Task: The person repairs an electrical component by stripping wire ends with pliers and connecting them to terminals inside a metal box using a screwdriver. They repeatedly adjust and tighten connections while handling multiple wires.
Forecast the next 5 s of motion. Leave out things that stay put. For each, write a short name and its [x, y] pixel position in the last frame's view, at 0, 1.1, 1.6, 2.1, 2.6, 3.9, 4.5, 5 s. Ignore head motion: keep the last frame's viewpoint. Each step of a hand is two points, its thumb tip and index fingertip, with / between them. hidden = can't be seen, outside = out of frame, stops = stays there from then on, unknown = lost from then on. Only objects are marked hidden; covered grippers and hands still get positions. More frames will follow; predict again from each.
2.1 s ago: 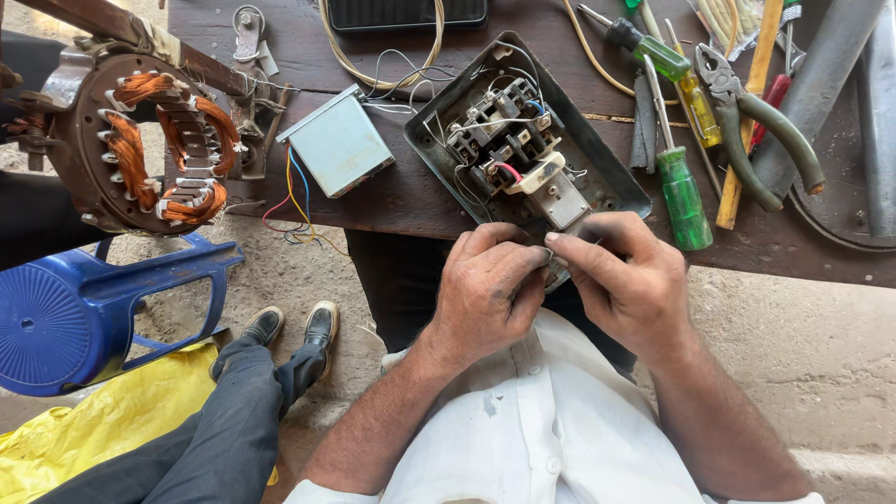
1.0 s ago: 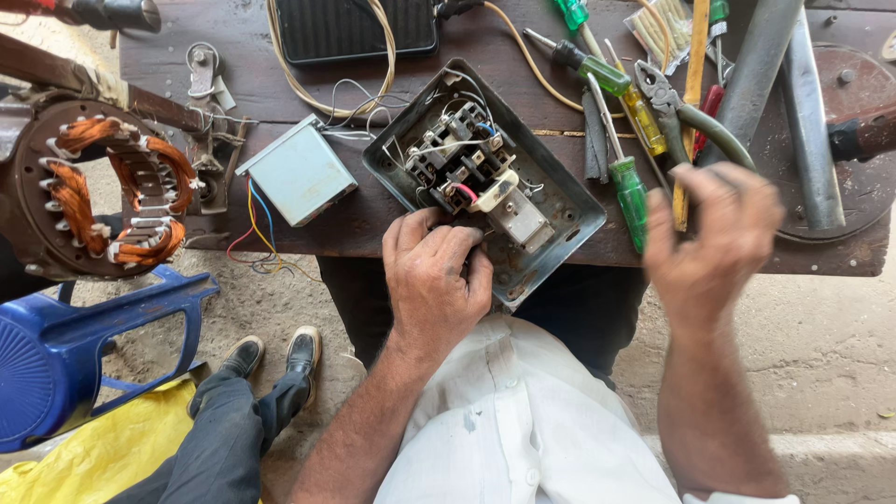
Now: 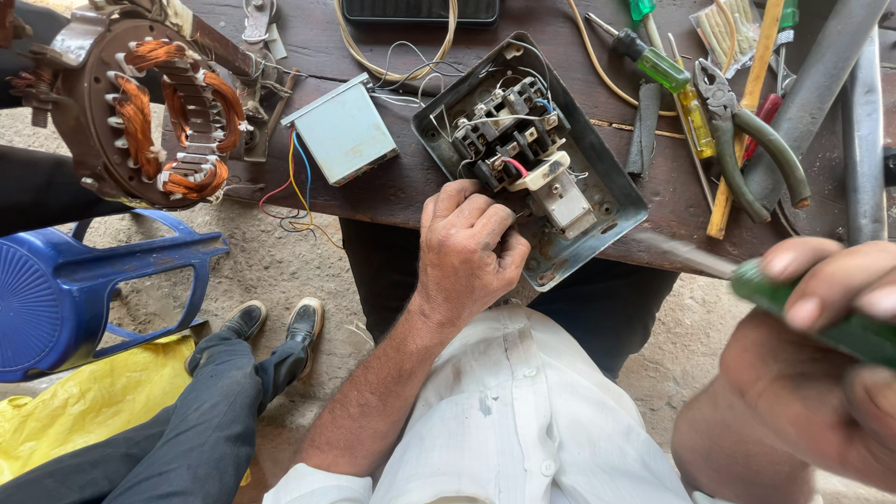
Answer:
large green-handled screwdriver: [784, 294] [608, 228] [597, 243] [598, 249] [577, 221] [601, 220] [619, 220] [629, 221]
left hand: [509, 230]/[510, 226] [513, 230]/[510, 226] [514, 233]/[512, 222] [514, 231]/[511, 224] [524, 230]/[518, 219] [528, 224]/[522, 218] [533, 221]/[526, 217] [536, 224]/[525, 218]
right hand: [849, 370]/[857, 330] [777, 279]/[680, 214] [784, 246]/[635, 233] [793, 279]/[668, 252] [593, 265]/[627, 203] [644, 291]/[618, 222] [654, 281]/[652, 218] [685, 291]/[673, 230]

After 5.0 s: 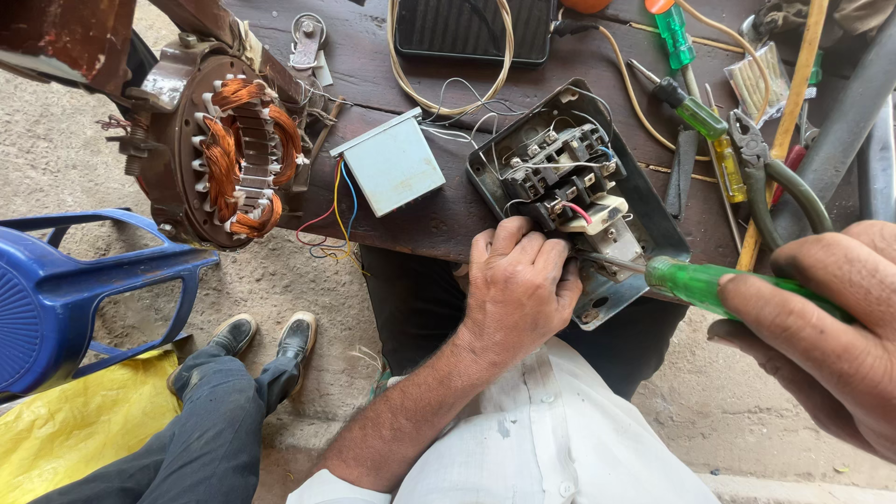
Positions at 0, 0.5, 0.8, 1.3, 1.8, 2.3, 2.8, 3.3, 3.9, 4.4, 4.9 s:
large green-handled screwdriver: [683, 280] [677, 297] [679, 297] [670, 296] [667, 302] [786, 240] [708, 215] stops
open metal box with contactor: [574, 199] [576, 200] [578, 199] [575, 197] [575, 205] [577, 217] [577, 217] [577, 217] [580, 204] [580, 209] [580, 214]
left hand: [572, 265]/[562, 259] [575, 268]/[565, 261] [575, 265]/[565, 259] [575, 261]/[564, 255] [576, 267]/[564, 263] [528, 285]/[541, 268] [526, 312]/[540, 293] [524, 322]/[528, 268] [509, 305]/[525, 260] [506, 300]/[524, 260] [512, 292]/[522, 259]
right hand: [731, 350]/[726, 293] [721, 364]/[728, 313] [701, 356]/[727, 300] [715, 374]/[727, 322] [700, 362]/[724, 319] [837, 299]/[856, 284] [711, 258]/[744, 248] [689, 260]/[729, 238] [562, 345]/[542, 300] [573, 344]/[536, 313] [586, 343]/[537, 308]

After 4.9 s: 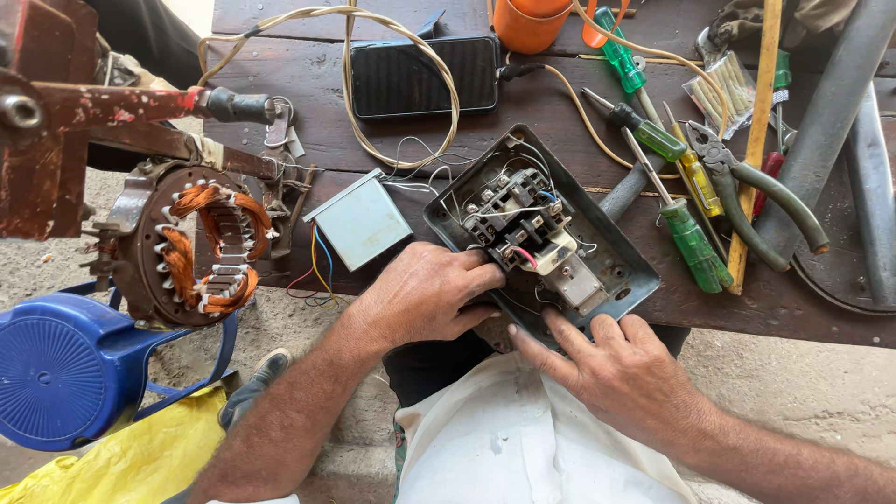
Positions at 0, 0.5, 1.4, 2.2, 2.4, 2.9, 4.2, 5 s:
open metal box with contactor: [540, 235] [540, 238] [529, 231] [530, 235] [527, 233] [542, 238] [555, 249] [541, 252]
light blue box with coloured wires: [360, 221] [360, 221] [360, 221] [360, 221] [360, 221] [350, 214] [330, 214] [330, 214]
left hand: [489, 317]/[494, 283] [487, 310]/[491, 286] [504, 335]/[522, 300] [517, 332]/[517, 306] [512, 339]/[507, 308] [479, 304]/[460, 295] [482, 266]/[477, 254] [460, 228]/[463, 215]
right hand: [570, 360]/[516, 330] [551, 376]/[552, 333] [537, 361]/[556, 308] [535, 357]/[537, 320] [531, 355]/[542, 322] [591, 349]/[595, 331] [605, 322]/[620, 307] [584, 317]/[602, 298]

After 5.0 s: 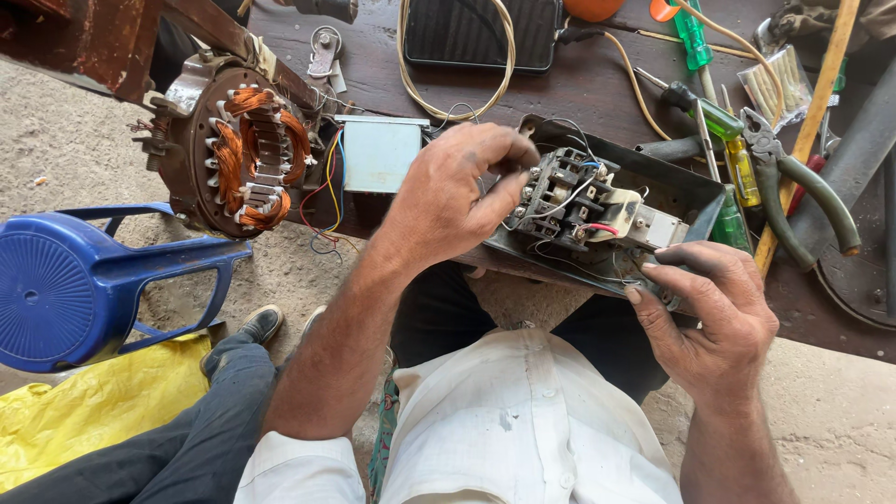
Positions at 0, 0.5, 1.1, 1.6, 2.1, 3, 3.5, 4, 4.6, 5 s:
open metal box with contactor: [605, 210] [605, 203] [606, 201] [607, 202] [619, 204] [619, 209] [603, 200] [590, 200] [585, 207] [592, 207]
small green and black screwdriver: [694, 106] [694, 106] [694, 106] [694, 106] [694, 106] [719, 94] [581, 202] [543, 219] hidden hidden
left hand: [523, 180]/[527, 168] [474, 187]/[490, 172] [513, 233]/[514, 202] [508, 221]/[517, 202] [513, 220]/[525, 203] [515, 223]/[521, 199] [519, 215]/[531, 192] [523, 215]/[533, 193] [526, 211]/[536, 188] [533, 210]/[540, 181]
right hand: [627, 288]/[650, 270] [625, 279]/[649, 266] [623, 279]/[646, 266] [623, 277]/[644, 268] [720, 256]/[738, 243] [754, 103]/[751, 79] [627, 198]/[613, 166] [612, 222]/[571, 192] [587, 211]/[552, 183] [552, 223]/[500, 201]

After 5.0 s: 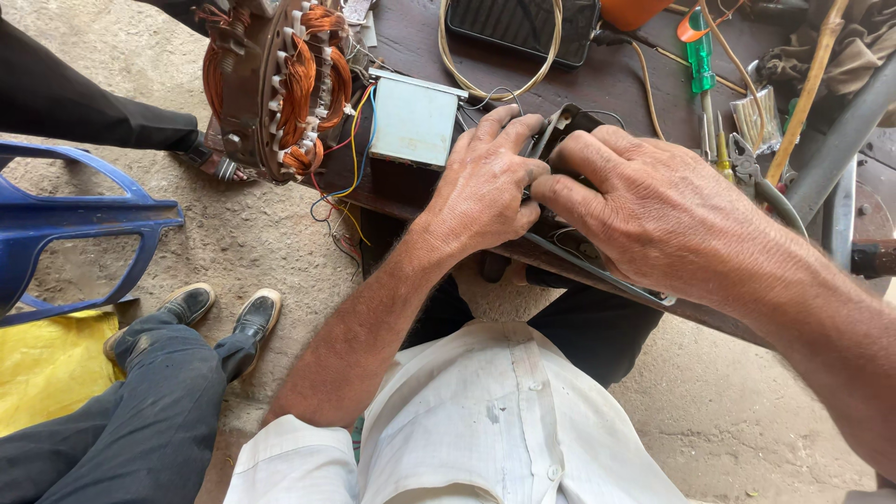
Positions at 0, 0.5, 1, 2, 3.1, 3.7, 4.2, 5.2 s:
open metal box with contactor: [591, 210] [601, 208] [624, 197] [621, 216] stops
small green and black screwdriver: hidden hidden hidden hidden [647, 156] [636, 148] [629, 150] [617, 150]
left hand: [534, 202]/[546, 176] [546, 205]/[558, 176] [565, 213]/[576, 183] [552, 210]/[561, 186] [558, 165]/[579, 145] [562, 164]/[575, 146] stops
right hand: [577, 208]/[534, 176] [600, 208]/[579, 176] [605, 218]/[601, 186] [592, 197]/[628, 184] [627, 172]/[652, 150] [619, 165]/[646, 142] [617, 166]/[638, 141] [624, 164]/[636, 137]

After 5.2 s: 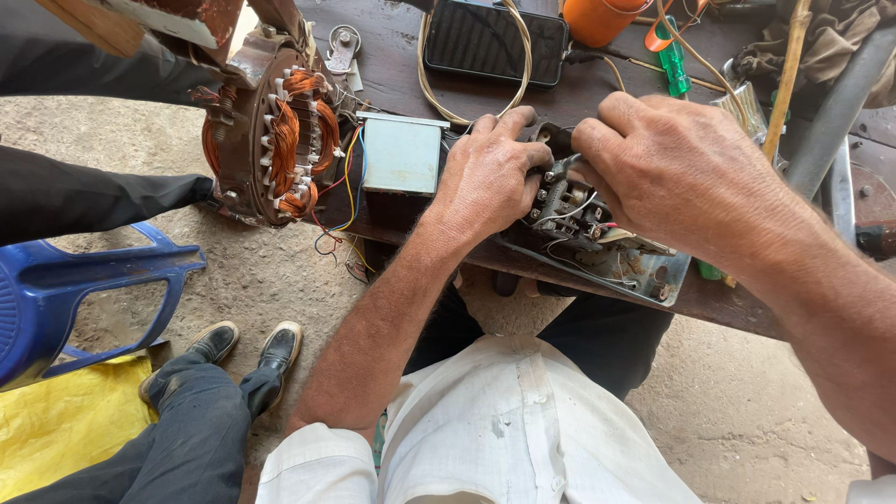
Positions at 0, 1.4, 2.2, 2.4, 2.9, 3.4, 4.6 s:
right hand: [589, 174]/[597, 147] [607, 201]/[573, 162] [578, 178]/[578, 135] [587, 179]/[598, 147] [577, 179]/[593, 145] [583, 182]/[580, 137] [575, 181]/[612, 148]

